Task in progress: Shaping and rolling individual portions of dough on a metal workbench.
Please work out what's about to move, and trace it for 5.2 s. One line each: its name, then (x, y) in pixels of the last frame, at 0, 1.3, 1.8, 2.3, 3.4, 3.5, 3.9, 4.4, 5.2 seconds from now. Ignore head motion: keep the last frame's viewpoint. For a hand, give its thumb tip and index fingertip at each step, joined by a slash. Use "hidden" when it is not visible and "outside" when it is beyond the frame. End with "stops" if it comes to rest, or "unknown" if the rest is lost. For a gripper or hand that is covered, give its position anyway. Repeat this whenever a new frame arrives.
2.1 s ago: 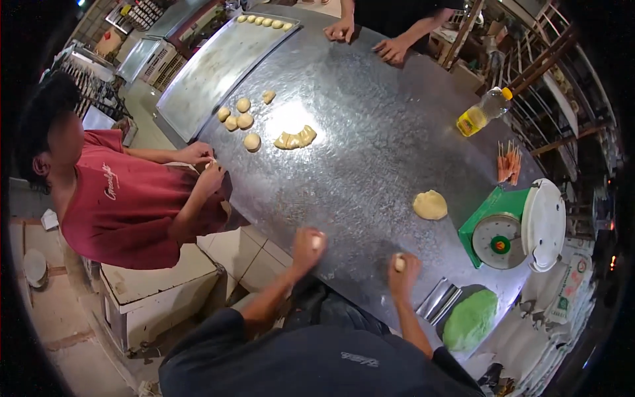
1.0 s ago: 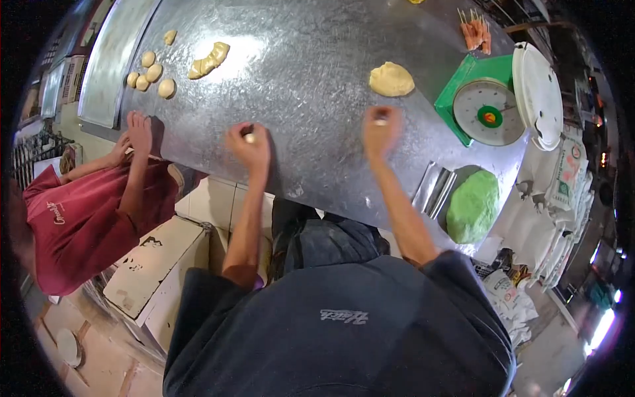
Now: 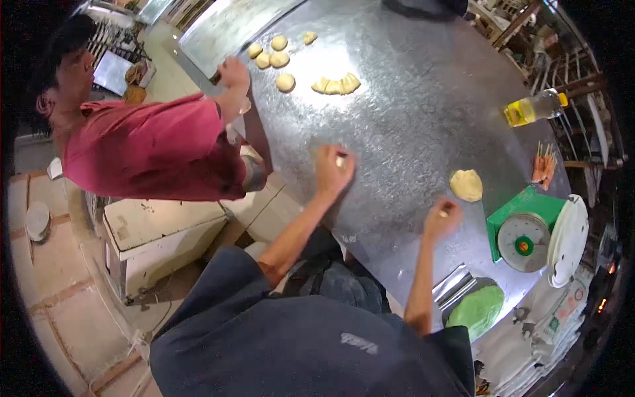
small dough portion: (339, 161) (327, 184) (331, 163) (352, 194) (364, 188) (364, 188) (364, 188) (375, 219) (354, 204)
small dough portion: (443, 212) (435, 238) (454, 213) (411, 221) (402, 173) stops
left hand: (348, 166)/(336, 161) (338, 180)/(333, 172) (339, 172)/(331, 167) (356, 191)/(349, 181) (354, 212)/(336, 185) (353, 211)/(337, 185) (358, 206)/(344, 179) (366, 227)/(370, 211) (362, 210)/(354, 195)
right hand: (438, 214)/(443, 218) (436, 218)/(440, 220) (441, 213)/(445, 217) (413, 214)/(424, 210) (403, 202)/(412, 204) (403, 201)/(412, 203) (383, 198)/(389, 197) (369, 227)/(381, 210) (392, 170)/(406, 163)

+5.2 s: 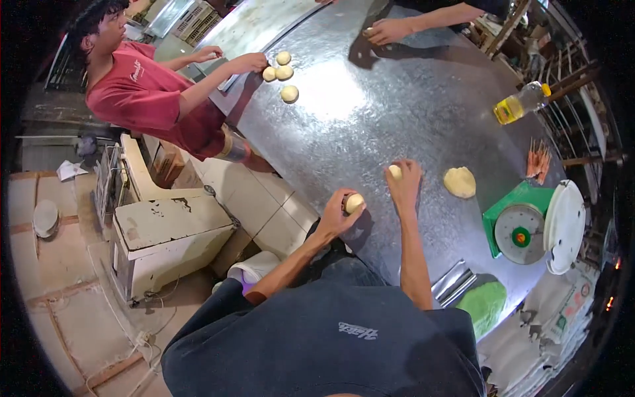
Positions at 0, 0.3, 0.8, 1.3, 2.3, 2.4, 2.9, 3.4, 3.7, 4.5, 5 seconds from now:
small dough portion: (354, 203) (326, 181) (340, 179) (327, 192) (375, 208) (378, 210) (337, 170) (352, 191) (350, 180) (374, 219) (370, 220)
small dough portion: (396, 172) (427, 221) (425, 206) (427, 233) (409, 184) (409, 184) (442, 222) (420, 220) (433, 210) (414, 185) (414, 185)
left hand: (362, 209)/(353, 195) (335, 170)/(325, 164) (341, 181)/(334, 176) (343, 182)/(336, 176) (379, 225)/(368, 194) (384, 224)/(378, 198) (348, 170)/(340, 167) (351, 182)/(344, 179) (358, 184)/(350, 177) (371, 232)/(371, 210) (362, 221)/(365, 212)
right hand: (388, 171)/(401, 164) (428, 206)/(434, 206) (422, 206)/(426, 208) (428, 212)/(432, 216) (399, 211)/(416, 206) (401, 194)/(419, 188) (431, 214)/(439, 215) (421, 217)/(426, 217) (427, 210)/(434, 208) (377, 230)/(384, 215) (381, 224)/(381, 214)

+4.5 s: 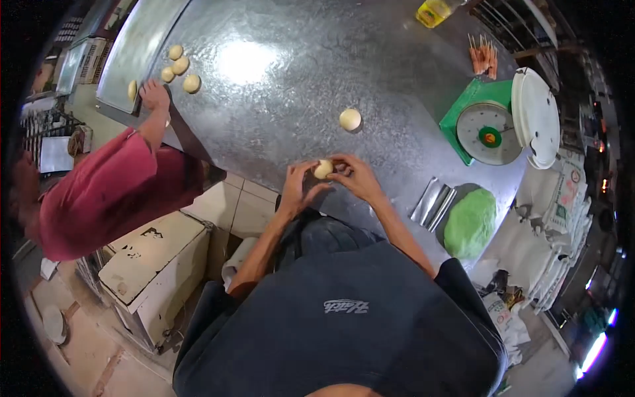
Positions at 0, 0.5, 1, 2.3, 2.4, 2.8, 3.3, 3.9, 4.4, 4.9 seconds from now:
left hand: (326, 183)/(316, 161) (312, 176)/(311, 166) (317, 170)/(319, 170) (309, 168)/(306, 164) (307, 165)/(306, 161) (335, 198)/(325, 175) stops
right hand: (331, 178)/(333, 161) (332, 171)/(329, 161) (329, 172)/(326, 169) (329, 169)/(338, 165) (335, 165)/(345, 163) (291, 143)/(302, 131) (273, 159)/(281, 137) (326, 141)/(334, 132) (315, 132)/(327, 122) (282, 144)/(294, 133)

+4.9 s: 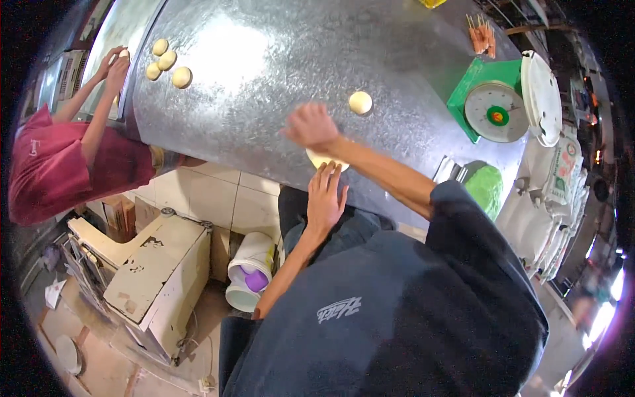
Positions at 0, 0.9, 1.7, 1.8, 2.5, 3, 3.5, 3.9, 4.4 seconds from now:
small dough portion: (326, 159) (338, 138) (335, 150) (333, 149) (216, 40) (214, 48) stops
small dough portion: (360, 102) (360, 102) (360, 102) (360, 102) (360, 102) (360, 102) (330, 133) (328, 144) (329, 150)
left hand: (345, 185)/(338, 165) (337, 143)/(328, 111) (322, 164)/(326, 143) (322, 164)/(325, 143) (274, 156)/(265, 148) (240, 111)/(230, 103) (333, 148)/(324, 126) (322, 148)/(320, 137) (324, 149)/(319, 147)
right hand: (286, 134)/(297, 121) (333, 158)/(337, 127) (336, 164)/(336, 145) (335, 161)/(337, 141) (208, 51)/(224, 31) (246, 73)/(251, 50) (330, 139)/(336, 121) (338, 146)/(333, 135) (333, 150)/(335, 142)

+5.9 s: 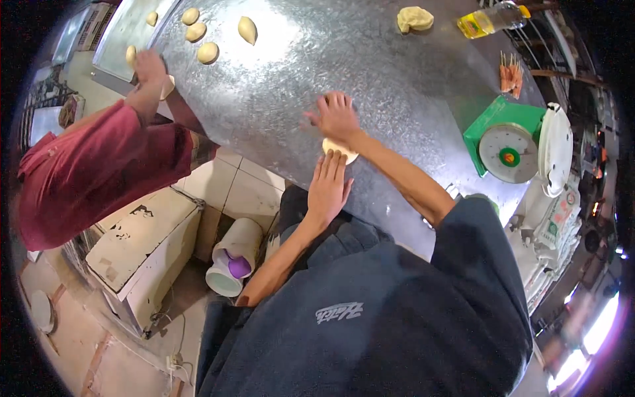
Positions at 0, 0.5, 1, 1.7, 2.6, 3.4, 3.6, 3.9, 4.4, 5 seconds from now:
small dough portion: (339, 149) (339, 152) (341, 143) (340, 143) (356, 127) (345, 140) (347, 139) (356, 147) (354, 142) (345, 145)
left hand: (351, 179)/(343, 156) (351, 176)/(345, 156) (349, 174)/(345, 155) (345, 177)/(344, 158) (361, 128)/(356, 91) (322, 135)/(333, 125) (328, 133)/(339, 120) (345, 147)/(350, 142) (338, 143)/(352, 125) (329, 142)/(343, 125)
right hand: (303, 114)/(313, 99) (287, 130)/(297, 113) (336, 112)/(353, 103) (305, 112)/(318, 100) (353, 137)/(370, 104) (341, 152)/(350, 130) (348, 151)/(356, 137) (360, 151)/(361, 141) (355, 152)/(359, 135) (341, 154)/(346, 138)

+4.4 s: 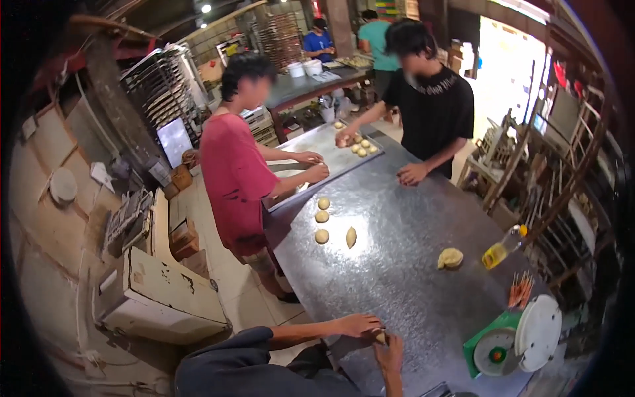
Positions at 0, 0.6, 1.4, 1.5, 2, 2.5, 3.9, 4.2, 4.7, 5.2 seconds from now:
small dough portion: (380, 336) (373, 337) (362, 333) (360, 317) (366, 218) (369, 239) stops
large yellow dough lump: (449, 258) (449, 258) (449, 258) (449, 258) (449, 258) (449, 258) (451, 257) (448, 263) (441, 274) (436, 292)
left hand: (368, 335)/(384, 326) (362, 333)/(378, 325) (329, 312)/(324, 303) (331, 313)/(327, 305) (329, 314)/(329, 310) (350, 255)/(349, 252) (367, 225)/(364, 217) (356, 300)/(359, 288) (339, 331)/(342, 313) (320, 304)/(319, 297)
right hand: (377, 344)/(386, 334) (367, 343)/(376, 333) (357, 337)/(365, 335) (357, 321)/(365, 318) (360, 227)/(373, 220) (361, 255)/(374, 248) (443, 267)/(450, 271) (456, 254)/(460, 257) (444, 271)/(451, 276) (376, 245)/(387, 240)

